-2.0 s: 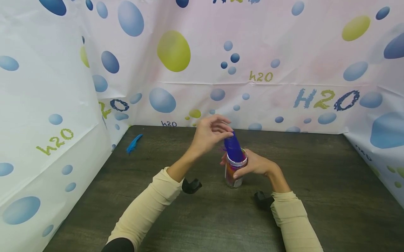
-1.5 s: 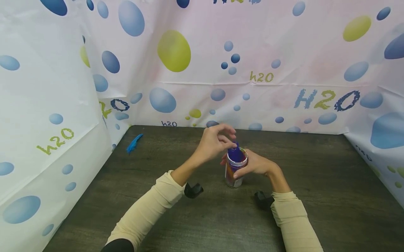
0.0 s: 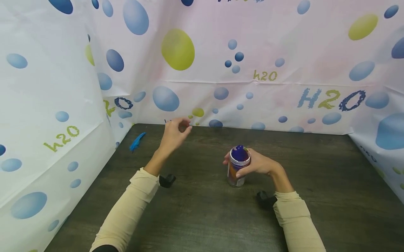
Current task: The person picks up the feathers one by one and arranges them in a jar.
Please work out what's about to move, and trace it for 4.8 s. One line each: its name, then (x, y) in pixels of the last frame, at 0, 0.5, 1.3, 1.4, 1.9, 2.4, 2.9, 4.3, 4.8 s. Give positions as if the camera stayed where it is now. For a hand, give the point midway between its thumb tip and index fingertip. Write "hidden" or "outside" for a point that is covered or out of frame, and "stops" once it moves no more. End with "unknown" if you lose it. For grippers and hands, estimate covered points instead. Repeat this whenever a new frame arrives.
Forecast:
light blue feather: (136, 142) (136, 142) (136, 142) (136, 142) (136, 142) (136, 142) (146, 128) (150, 130) (153, 131)
left hand: (190, 125) (172, 131) (158, 135) (157, 136) (151, 139) (147, 140) (145, 139) (146, 133) (148, 130)

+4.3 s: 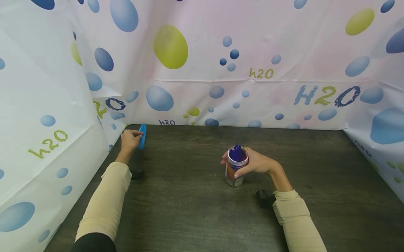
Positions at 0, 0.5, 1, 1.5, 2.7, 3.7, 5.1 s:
light blue feather: (143, 137) (147, 138) (150, 137) (160, 138) (177, 138) (205, 127) (239, 144)
left hand: (140, 134) (142, 131) (144, 126) (151, 127) (168, 123) (186, 113) (224, 124)

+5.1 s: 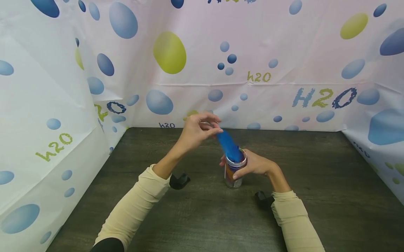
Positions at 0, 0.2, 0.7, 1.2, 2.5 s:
light blue feather: (229, 147) (230, 151) (234, 158) (233, 164) hidden
left hand: (221, 126) (226, 131) (237, 142) (238, 153) unknown

